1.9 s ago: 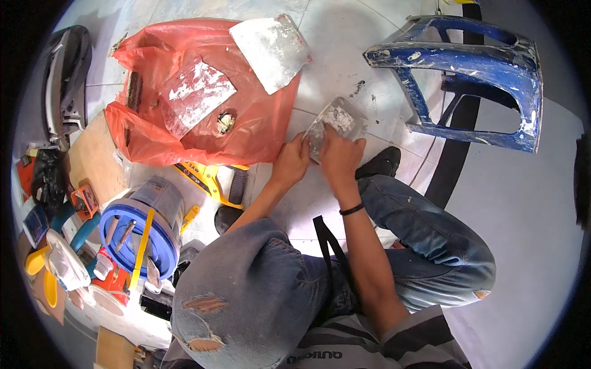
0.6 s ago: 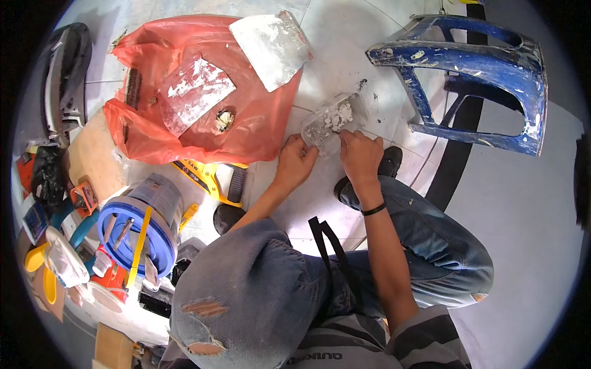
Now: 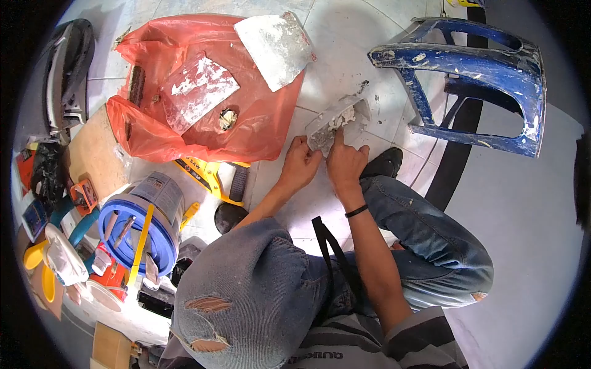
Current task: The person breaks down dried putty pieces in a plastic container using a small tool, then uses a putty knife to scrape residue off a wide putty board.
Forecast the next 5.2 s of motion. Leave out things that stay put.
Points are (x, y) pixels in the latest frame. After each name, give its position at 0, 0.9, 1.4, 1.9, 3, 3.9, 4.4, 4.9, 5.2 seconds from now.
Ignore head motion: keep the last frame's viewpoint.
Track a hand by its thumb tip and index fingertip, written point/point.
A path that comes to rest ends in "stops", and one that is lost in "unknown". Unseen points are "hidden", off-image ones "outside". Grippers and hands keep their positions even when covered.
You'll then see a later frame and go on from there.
clear plastic container with dried putty: (337, 125) (332, 124) (332, 125) (329, 125) (331, 128) (342, 134) (340, 136) stops
small thin metal tool: (334, 131) (346, 127) (353, 125) (323, 126) (322, 133) (327, 140) (329, 138) stops
left hand: (319, 151)/(318, 145) (319, 150)/(316, 145) (315, 148)/(309, 149) (316, 146)/(302, 125) (325, 155)/(313, 131) (338, 171)/(325, 142) (334, 174)/(321, 142) (320, 149)/(316, 133) (315, 148)/(311, 129)
right hand: (336, 148)/(341, 130) (340, 144)/(339, 146) (355, 129)/(355, 129) (333, 129)/(331, 128) (330, 139)/(329, 138) (338, 151)/(332, 144) (334, 149)/(330, 134) (341, 143)/(340, 137) (338, 143)/(336, 135)

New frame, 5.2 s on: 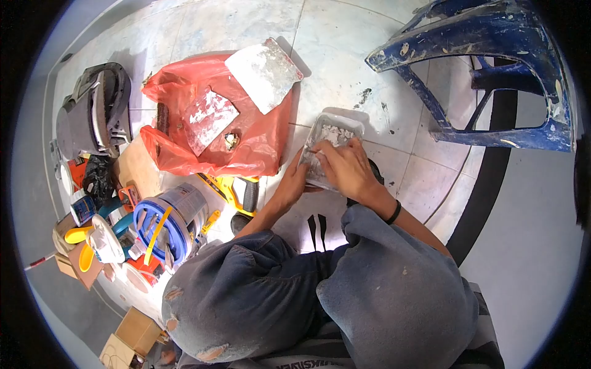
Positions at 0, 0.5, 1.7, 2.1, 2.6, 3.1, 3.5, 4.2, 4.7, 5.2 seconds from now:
clear plastic container with dried putty: (332, 149) (339, 151) (323, 159) (325, 160) (326, 157) (332, 153) (337, 153) stops
small thin metal tool: (313, 151) (317, 146) (315, 143) (326, 142) (339, 134) (321, 156) (327, 157) (325, 159) (326, 151) (341, 148)
left hand: (307, 164)/(308, 145) (313, 170)/(315, 146) (302, 163)/(309, 146) (306, 167)/(314, 148) (304, 166)/(310, 152) (310, 170)/(312, 153) (318, 177)/(317, 152) stops
right hand: (322, 157)/(320, 150) (329, 161)/(331, 152) (325, 145)/(322, 140) (335, 143)/(336, 142) (345, 138)/(342, 130) (332, 159)/(331, 155) (335, 164)/(336, 161) (336, 166)/(339, 168) (334, 159)/(338, 162) (349, 152)/(350, 153)

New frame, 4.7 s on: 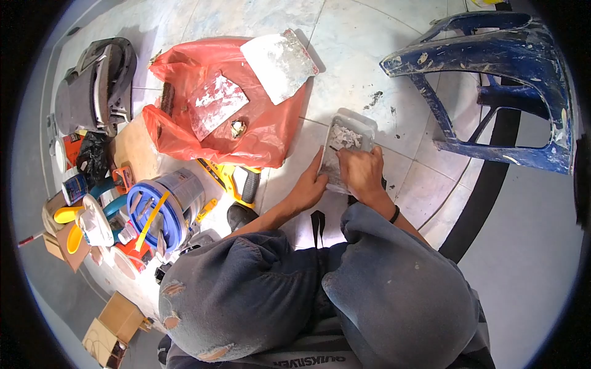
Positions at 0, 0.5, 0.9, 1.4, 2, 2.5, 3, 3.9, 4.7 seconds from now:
clear plastic container with dried putty: (346, 151) (343, 153) (344, 155) (344, 156) (337, 157) (341, 155) (340, 152) (146, 150) (119, 235)
small thin metal tool: (333, 149) (350, 147) (343, 152) (346, 152) (341, 131) (345, 129) (357, 132) (244, 113) hidden
wide white putty board: (279, 65) (279, 65) (279, 65) (279, 65) (279, 65) (279, 65) (279, 65) (279, 65) (254, 64)
left hand: (323, 178)/(321, 149) (322, 178)/(323, 150) (324, 180)/(325, 151) (324, 179)/(325, 152) (316, 166)/(315, 143) (318, 161)/(321, 138) (314, 161)/(320, 139) (117, 186)/(138, 167) (106, 271)/(115, 252)
right hand: (341, 157)/(344, 160) (357, 151)/(358, 153) (350, 154)/(352, 154) (354, 155)/(353, 157) (351, 138)/(349, 138) (357, 132)/(356, 133) (367, 143)/(363, 138) (251, 117)/(250, 110) (259, 58)/(260, 58)

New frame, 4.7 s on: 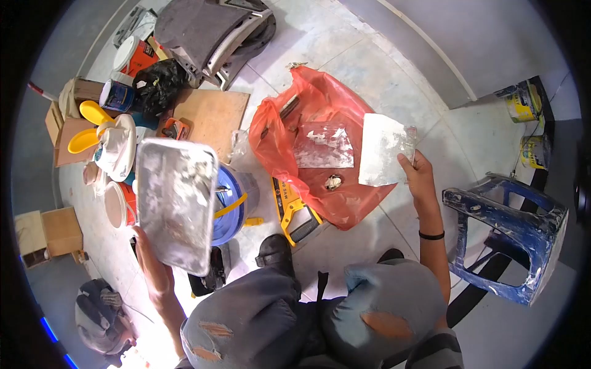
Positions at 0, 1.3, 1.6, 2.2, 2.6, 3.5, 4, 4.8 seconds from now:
clear plastic container with dried putty: (176, 203) (351, 176) stops
wide white putty board: (387, 150) (434, 167) (443, 156) (458, 130) (465, 154) (436, 173) (439, 193) (455, 226)
bucket with blue lid and yellow handle: (231, 203) (231, 203) (231, 203) (231, 203) (231, 203) (231, 203) (214, 199) (169, 153)
left hand: (130, 227)/(147, 209) (227, 262)/(244, 251) (149, 274)/(164, 276) (155, 290)/(157, 287) (170, 297)/(172, 301) (189, 289)/(181, 293) (211, 228)/(202, 214) (135, 143)/(131, 157)
right hand: (401, 155)/(397, 153) (456, 178)/(454, 167) (467, 175)/(467, 161) (492, 150)/(493, 135) (486, 172)/(494, 156) (457, 186)/(456, 176) (457, 207)/(463, 197) (464, 248)/(463, 245)

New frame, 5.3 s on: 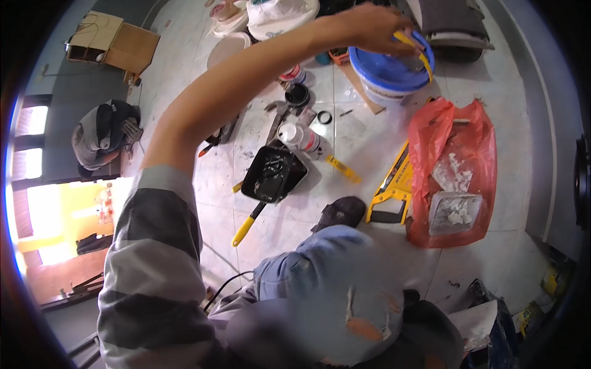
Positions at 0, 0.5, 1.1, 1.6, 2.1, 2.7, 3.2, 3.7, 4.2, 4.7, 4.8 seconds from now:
wide white putty board: (473, 326) (485, 290) (486, 298) (492, 300) (500, 309) (500, 313) (498, 310) (497, 308) (497, 308) stops
small black plastic tub: (272, 174) (277, 168) (260, 168) (240, 135) (243, 148) stops
long scraper with red, black and yellow handle: (258, 210) (258, 210) (258, 210) (258, 210) (258, 210) (257, 189) (245, 200) (240, 190) (243, 189) (240, 199) (236, 193)
left hand: (414, 52)/(406, 28) (284, 186)/(247, 152) (263, 187)/(233, 153) (241, 153)/(222, 122) (236, 151)/(214, 134) (250, 206)/(245, 201) (225, 216)/(228, 203) (237, 206)/(233, 200) (239, 204)/(235, 200) (238, 212)/(231, 215) (237, 205)/(233, 212)
right hand: (481, 326)/(482, 325) (492, 306)/(493, 305) (496, 309)/(499, 308) (498, 313)/(502, 312) (498, 318)/(504, 316) (496, 328)/(508, 325) (495, 323)/(505, 321) (495, 316)/(503, 315) (498, 311)/(505, 310) stops

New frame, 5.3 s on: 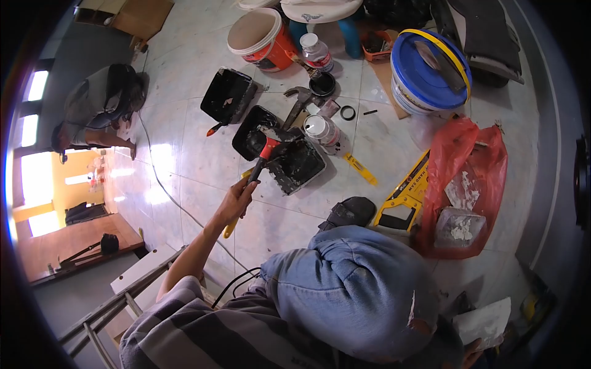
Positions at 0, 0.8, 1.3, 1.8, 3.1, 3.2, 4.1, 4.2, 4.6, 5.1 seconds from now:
wide white putty board: (483, 323) (500, 300) (494, 289) (493, 297) (499, 270) (501, 271) (361, 195) (324, 198) (283, 237) (259, 213)
long scraper with red, black and yellow handle: (256, 172) (247, 159) (517, 268) (489, 277) (483, 331) (480, 333) (509, 278) (509, 259) (367, 213) (373, 212)
left hand: (255, 182)/(260, 186) (244, 183)/(251, 195) (503, 294)/(503, 281) (478, 297)/(475, 294) (485, 268)/(511, 251) (488, 268)/(514, 249) (341, 175)/(343, 171) (310, 186)/(312, 181) (269, 209)/(259, 201) (250, 187)/(253, 194)
right hand: (484, 337)/(487, 338) (496, 320)/(500, 313) (499, 305)/(502, 292) (486, 311)/(490, 301) (482, 333)/(484, 327) (480, 334)/(483, 328) (509, 282)/(508, 273) (506, 261)/(508, 251) (361, 219)/(367, 207) (361, 216)/(370, 207)

